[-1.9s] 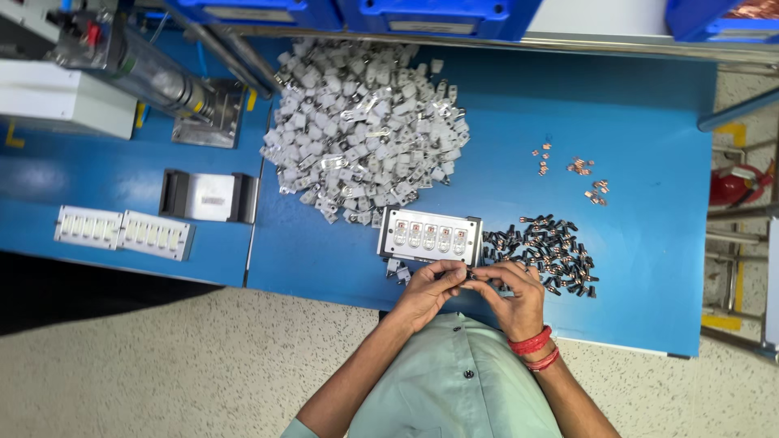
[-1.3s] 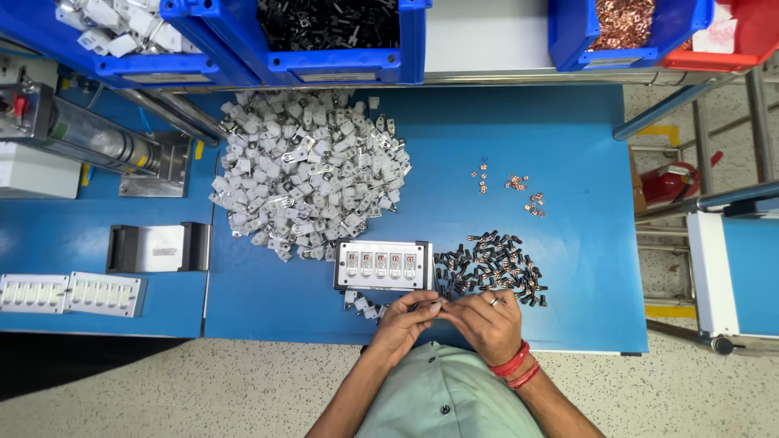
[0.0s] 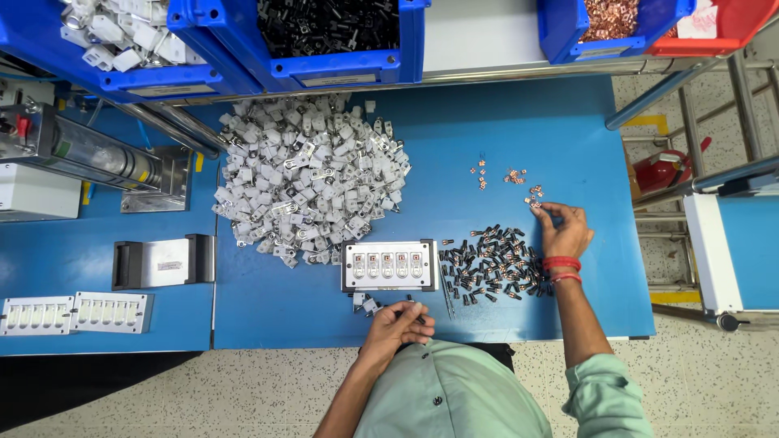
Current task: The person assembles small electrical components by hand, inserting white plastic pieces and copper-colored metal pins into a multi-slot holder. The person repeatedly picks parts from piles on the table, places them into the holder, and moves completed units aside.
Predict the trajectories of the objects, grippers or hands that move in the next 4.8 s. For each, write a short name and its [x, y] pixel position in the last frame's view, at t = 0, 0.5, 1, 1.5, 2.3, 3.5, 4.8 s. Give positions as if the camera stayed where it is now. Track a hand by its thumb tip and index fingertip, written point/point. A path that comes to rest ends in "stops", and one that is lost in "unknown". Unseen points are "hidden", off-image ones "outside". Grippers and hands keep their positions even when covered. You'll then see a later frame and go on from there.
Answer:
small copper contact: [534, 204] [539, 215] [446, 298] [440, 312] hidden hidden hidden
left hand: [416, 306]/[426, 313] [424, 313]/[435, 303] [442, 304]/[444, 293] [445, 316]/[446, 302] [434, 307]/[442, 297] [439, 305]/[449, 296] [456, 319]/[451, 297]
right hand: [535, 211]/[547, 206] [547, 225]/[544, 217] [455, 315]/[449, 296] [447, 331]/[440, 311] [537, 215]/[547, 215] [463, 245]/[477, 230] [465, 333]/[459, 317]

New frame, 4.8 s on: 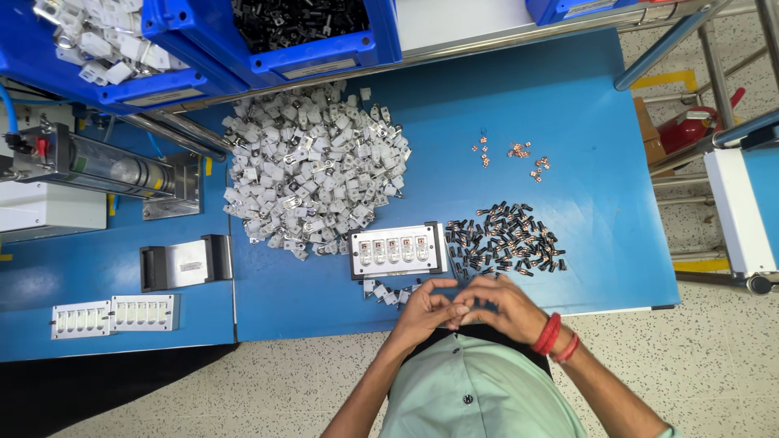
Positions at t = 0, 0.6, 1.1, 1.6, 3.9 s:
left hand: [460, 307]/[456, 286] [350, 145]/[347, 131] outside outside [430, 277]/[437, 275]
right hand: [468, 320]/[461, 304] [539, 216]/[536, 207] [550, 214]/[554, 206] [517, 173]/[525, 165] unknown

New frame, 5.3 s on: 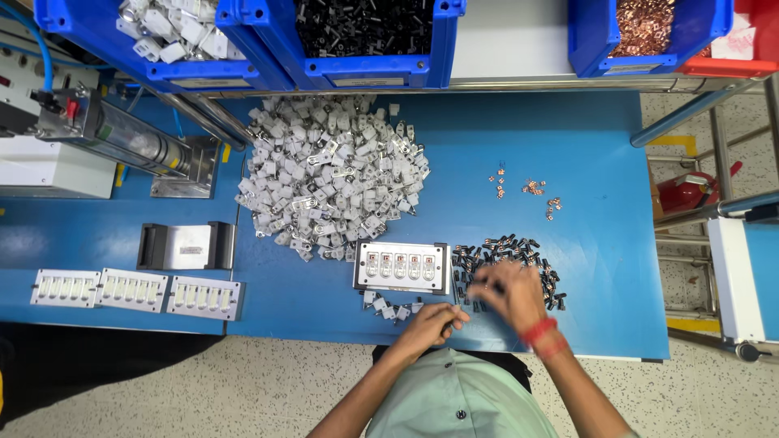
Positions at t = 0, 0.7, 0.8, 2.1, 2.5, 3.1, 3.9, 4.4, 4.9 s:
handful of small black plastic parts: [448, 326] [443, 329] [444, 329] hidden hidden hidden [399, 336] [415, 341] [423, 347]
left hand: [456, 312]/[462, 324] [448, 306]/[459, 323] [447, 308]/[462, 313] [402, 285]/[410, 296] unknown
right hand: [469, 294]/[479, 280] [545, 225]/[561, 224] [546, 223]/[557, 220] [396, 306]/[399, 292] [349, 284]/[350, 270] [412, 311]/[415, 294] [522, 229]/[533, 229] [505, 220]/[516, 220] [446, 326]/[449, 313]

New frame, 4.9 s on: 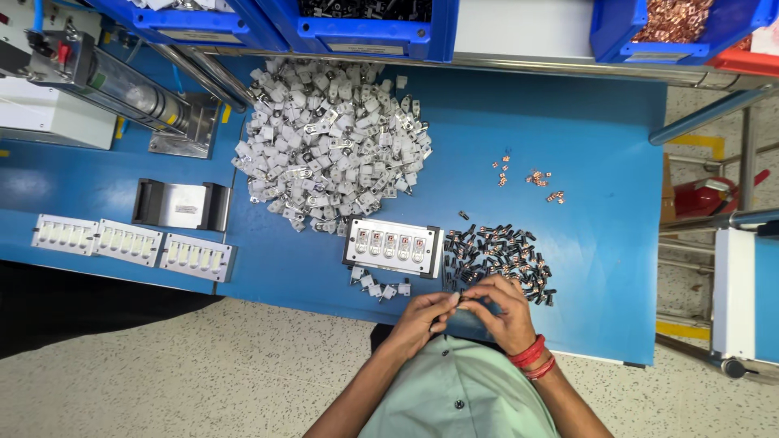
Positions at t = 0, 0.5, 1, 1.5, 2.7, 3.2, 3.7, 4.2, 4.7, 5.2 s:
handful of small black plastic parts: [436, 322] [438, 310] [428, 315] hidden [433, 308] [439, 308] [459, 318] [453, 315] [448, 313] [442, 310]
small black plastic part: [460, 299] [463, 279] hidden hidden hidden hidden hidden hidden hidden hidden
left hand: [451, 298]/[460, 304] [445, 285]/[456, 308] [441, 293]/[454, 296] [461, 299]/[468, 304] [442, 291]/[456, 296] [440, 289]/[456, 292] [471, 295]/[484, 295] [462, 293]/[471, 290] [453, 297]/[457, 295] [452, 285]/[462, 294]
right hand: [464, 305]/[468, 293] [455, 288]/[466, 274] [473, 226]/[482, 216] [561, 201]/[583, 193] [474, 242]/[479, 226] [506, 218]/[507, 208] [568, 191]/[570, 183] [476, 306]/[475, 290] [459, 303]/[460, 290] [458, 275]/[462, 257]

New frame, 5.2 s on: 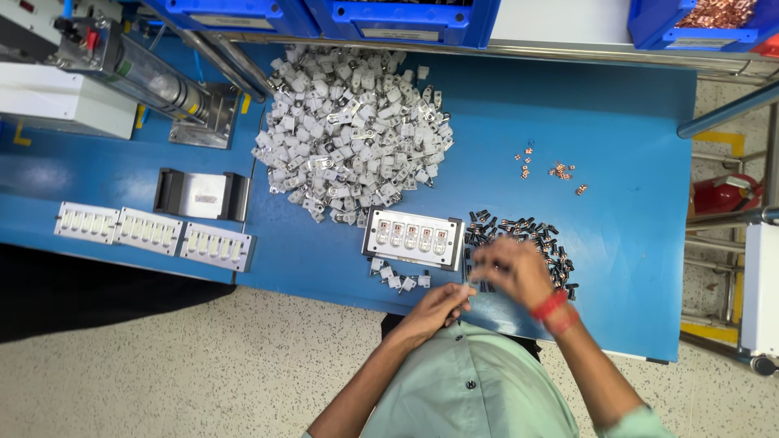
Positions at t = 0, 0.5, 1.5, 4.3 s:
handful of small black plastic parts: [453, 314] [449, 313] [436, 312] hidden
left hand: [463, 290]/[473, 298] [455, 293]/[469, 293] [455, 296]/[466, 295] [470, 318]/[473, 315]
right hand: [470, 280]/[474, 261] [472, 235]/[477, 206] [562, 193]/[587, 199] [483, 329]/[483, 313]

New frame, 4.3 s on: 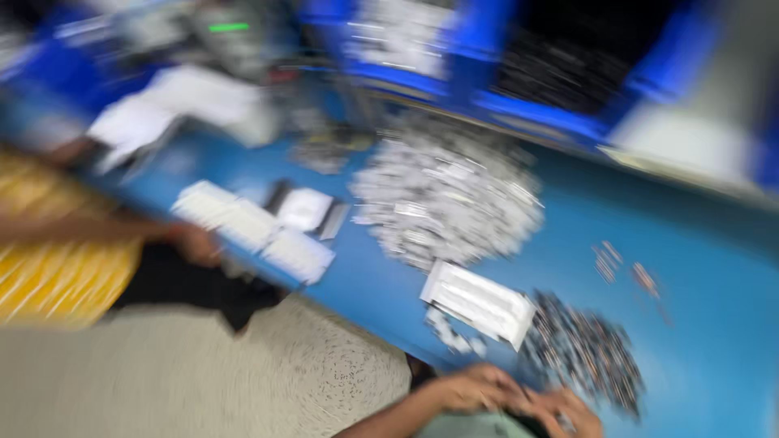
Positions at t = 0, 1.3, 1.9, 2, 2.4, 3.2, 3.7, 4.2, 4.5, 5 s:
handful of small black plastic parts: hidden hidden [575, 427] [571, 425] [569, 424] [566, 421] [540, 400] [526, 396] [531, 399] [548, 422]
small black plastic part: hidden hidden [618, 417] [614, 420] outside hidden hidden hidden hidden hidden
small copper contact: hidden hidden outside outside outside outside [765, 349] [755, 361] stops
small copper contact: hidden hidden hidden hidden hidden hidden hidden [645, 292] [664, 322] [687, 365]
left hand: [527, 413]/[530, 412] [570, 402]/[572, 409] [606, 415]/[615, 403] [606, 420]/[615, 407] outside [565, 404]/[576, 397] [541, 385]/[554, 379] [541, 380]/[550, 380] [545, 382]/[558, 382] [571, 401]/[582, 410]
right hand: [541, 429]/[543, 411] [665, 345]/[670, 342] [627, 435]/[640, 424] [624, 437]/[637, 427] outside [715, 352]/[739, 347] outside/[778, 329] [640, 294]/[663, 302] [669, 322]/[680, 317] [693, 366]/[701, 366]

